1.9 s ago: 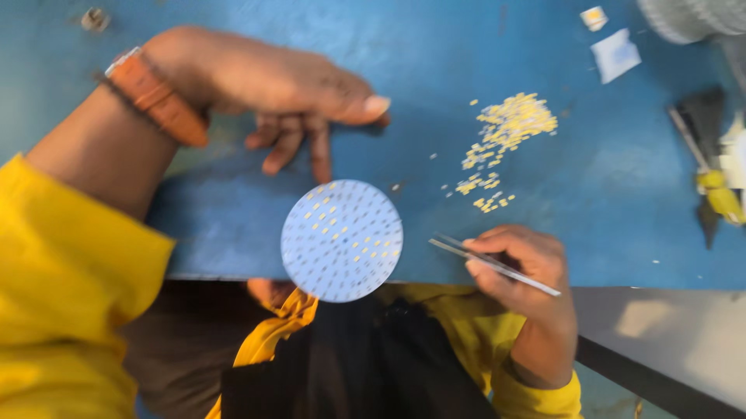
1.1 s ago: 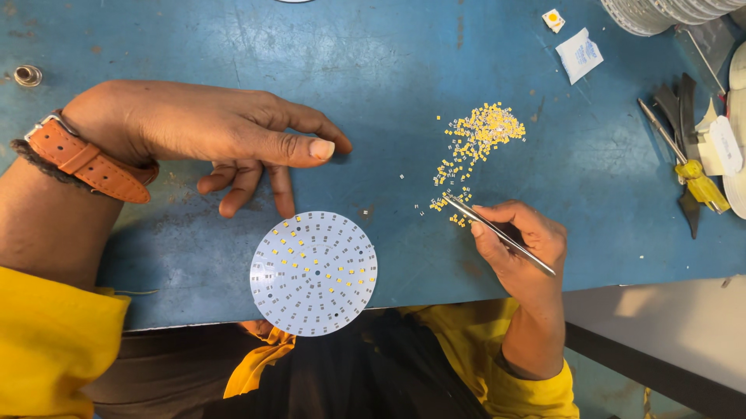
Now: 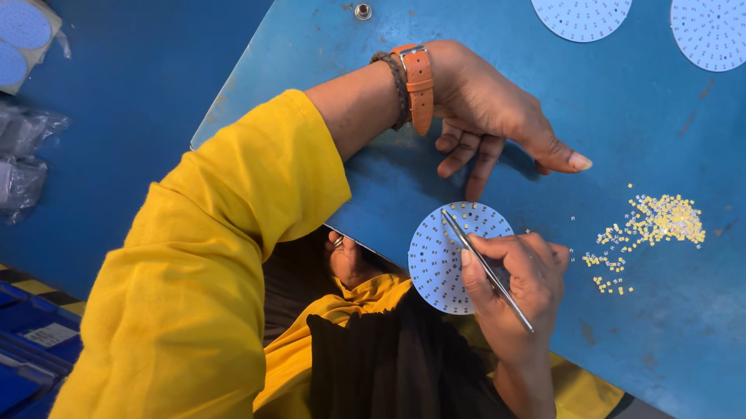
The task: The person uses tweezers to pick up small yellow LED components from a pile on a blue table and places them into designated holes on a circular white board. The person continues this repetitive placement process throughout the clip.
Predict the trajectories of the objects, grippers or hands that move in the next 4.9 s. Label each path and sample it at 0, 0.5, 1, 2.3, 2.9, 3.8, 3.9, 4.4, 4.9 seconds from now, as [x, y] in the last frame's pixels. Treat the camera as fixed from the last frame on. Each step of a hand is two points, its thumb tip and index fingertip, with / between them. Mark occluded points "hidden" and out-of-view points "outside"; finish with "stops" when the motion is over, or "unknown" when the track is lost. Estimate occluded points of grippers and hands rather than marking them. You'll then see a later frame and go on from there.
metal tweezers: [488, 271] [514, 295] [493, 275] [491, 273] [543, 309] [613, 377] [621, 390] [604, 331] [601, 308]
round white LED circuit board: [462, 257] [462, 257] [462, 257] [462, 257] [462, 257] [453, 242] [455, 241] [491, 229] [495, 151]
left hand: [580, 172]/[537, 169] [574, 177]/[535, 167] [571, 173]/[538, 157] [572, 172]/[535, 159] [566, 169]/[529, 166] [405, 294]/[419, 271] [407, 289]/[420, 265] [455, 239]/[446, 244] [479, 41]/[445, 100]
right hand: [458, 254]/[475, 241] [489, 263]/[506, 262] [471, 252]/[490, 245] [466, 252]/[485, 244] [529, 283]/[536, 283] [613, 370]/[608, 357] [622, 379]/[614, 367] [611, 320]/[609, 300] [606, 298]/[604, 281]

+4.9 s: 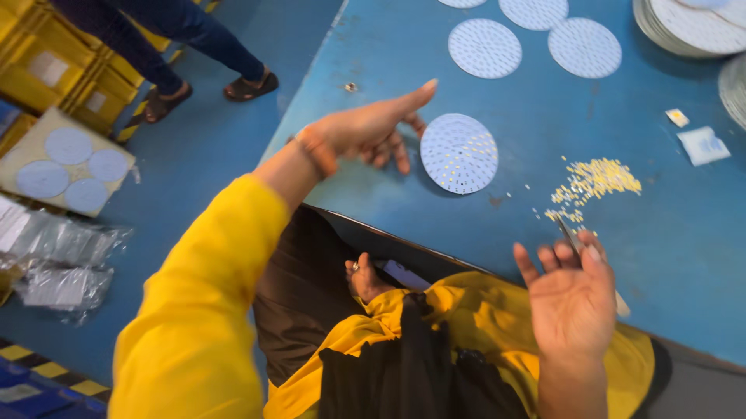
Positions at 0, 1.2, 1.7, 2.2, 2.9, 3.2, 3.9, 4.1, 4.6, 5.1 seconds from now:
metal tweezers: [592, 265] [543, 293] [728, 255] [633, 245] [587, 301] [590, 273] [639, 282] [620, 281] [526, 305] [533, 283]
round white LED circuit board: [459, 152] [466, 222] stops
left hand: [429, 88]/[423, 138] [445, 41]/[455, 85] [468, 63]/[469, 117] [464, 67]/[479, 103] [480, 91]/[494, 131] [479, 92]/[490, 131] [495, 123]/[507, 158] [509, 130]/[516, 165] [516, 139]/[517, 172] [510, 144]/[515, 165]
right hand: [592, 255]/[586, 241] [531, 292]/[510, 285] outside/[718, 219] [641, 235]/[623, 219] [562, 282]/[570, 274] [565, 262]/[573, 249] [653, 279]/[631, 282] [618, 272]/[603, 274] [505, 285]/[517, 281] [504, 276]/[514, 264]

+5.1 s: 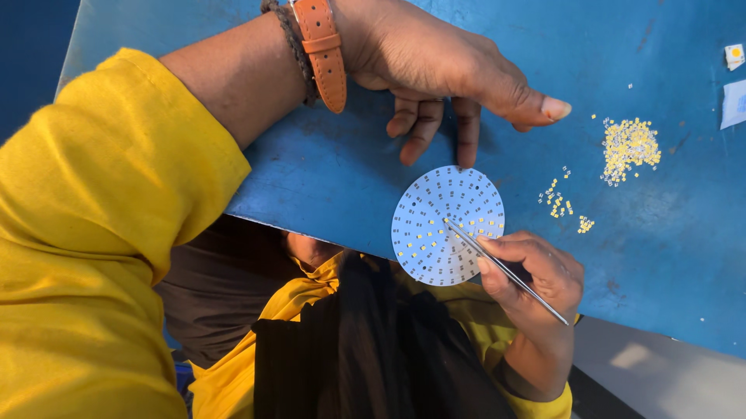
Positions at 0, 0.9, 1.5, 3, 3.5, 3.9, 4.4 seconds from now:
metal tweezers: [508, 272] [566, 270] [623, 274] [591, 337] [603, 277] [548, 289] [540, 272]
round white LED circuit board: [448, 226] [448, 226] [448, 226] [448, 226] [438, 208] [439, 224] [439, 224]
left hand: [545, 120]/[515, 112] [500, 135]/[499, 132] [501, 138]/[496, 133] [519, 129]/[498, 126] [502, 31]/[477, 72] [526, 47]/[497, 81] [560, 106]/[520, 107]
right hand: [475, 261]/[488, 243] [546, 246]/[556, 238] [643, 275]/[620, 276] [589, 334]/[569, 321] [617, 296]/[592, 301] [524, 270]/[528, 260] [511, 272]/[518, 245]

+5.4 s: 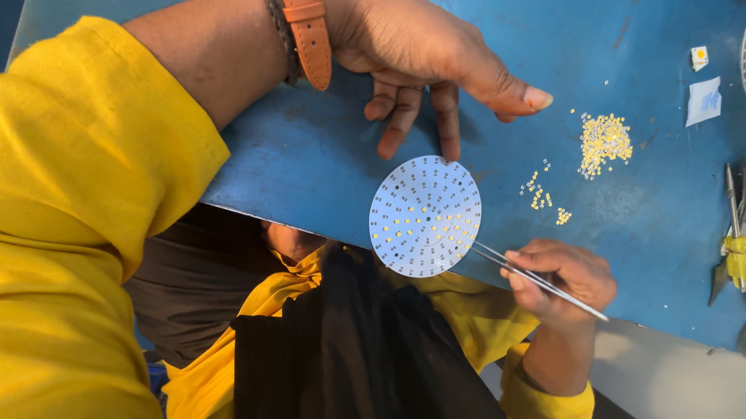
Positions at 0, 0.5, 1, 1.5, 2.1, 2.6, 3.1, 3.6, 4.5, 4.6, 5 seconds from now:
metal tweezers: [540, 282] [514, 277] [514, 279] [557, 266] [550, 254] [505, 306] [495, 313] [504, 304] [534, 299] [521, 304] [565, 291]
round white LED circuit board: [425, 216] [425, 216] [425, 216] [425, 216] [425, 216] [425, 216] [425, 216] [425, 216] [425, 223] [423, 223] [438, 200]
left hand: [536, 125]/[497, 115] [541, 123]/[499, 113] [522, 117]/[484, 115] [491, 115]/[481, 116] [491, 121]/[485, 118] [503, 115]/[473, 106] [499, 115]/[477, 99] [496, 113]/[476, 103] [489, 52]/[450, 80] [494, 53]/[453, 78] outside/[468, 31]
right hand: [509, 274]/[516, 253] [485, 267]/[495, 251] [488, 269]/[496, 254] [535, 245]/[538, 239] [529, 237]/[536, 228] [478, 283]/[490, 277] [469, 288]/[482, 283] [475, 290]/[490, 279] [552, 315]/[533, 320] [543, 307]/[521, 312] [580, 306]/[552, 305]

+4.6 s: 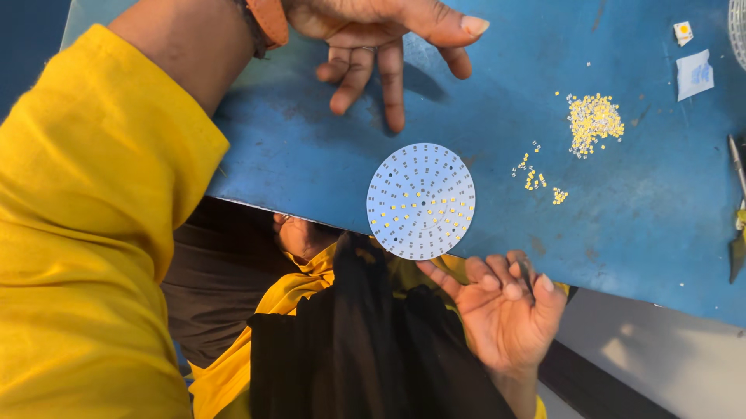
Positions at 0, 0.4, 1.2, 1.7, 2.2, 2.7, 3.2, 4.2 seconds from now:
metal tweezers: [527, 280] [568, 261] [547, 219] [543, 224] [543, 222] [531, 257] [511, 253] [562, 213]
round white LED circuit board: [421, 201] [432, 177] [433, 184] stops
left hand: [472, 36]/[443, 70] outside/[453, 26] [463, 38]/[466, 73] [462, 44]/[463, 72] [461, 46]/[464, 70] [469, 44]/[461, 75] [467, 49]/[456, 71] [458, 60]/[463, 72]
right hand: [549, 281]/[528, 289] [583, 275]/[556, 277] [527, 202]/[535, 191] [521, 205]/[530, 195] [521, 205]/[532, 193] [502, 244]/[509, 234] [483, 242]/[494, 231] [543, 193]/[549, 186]

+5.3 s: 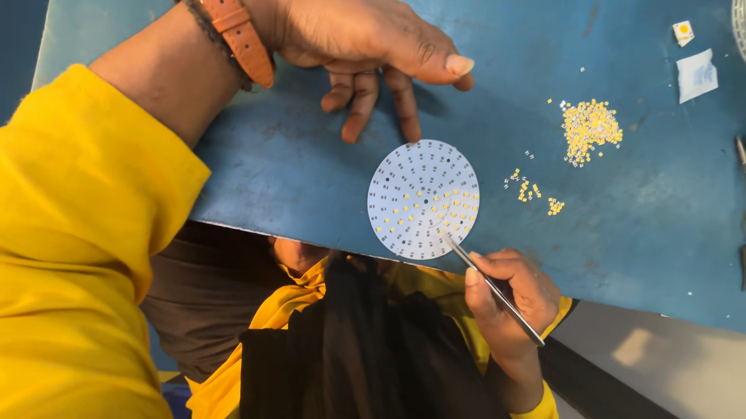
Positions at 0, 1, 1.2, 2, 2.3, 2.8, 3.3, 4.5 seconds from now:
metal tweezers: [495, 291] [530, 287] [538, 282] [545, 279] [479, 298] [506, 291] [537, 263] [499, 296]
left hand: [455, 72]/[452, 83] [439, 82]/[451, 85] [430, 86]/[450, 88] [432, 88]/[450, 87] [447, 80]/[449, 80] [436, 89]/[455, 88] [421, 97]/[447, 90] [443, 88]/[447, 79]
right hand: [469, 268]/[481, 264] [507, 260]/[523, 255] [520, 254]/[529, 246] [523, 253]/[532, 247] [460, 273]/[471, 268] [483, 264]/[498, 257] [517, 237]/[529, 234] [472, 275]/[485, 268]

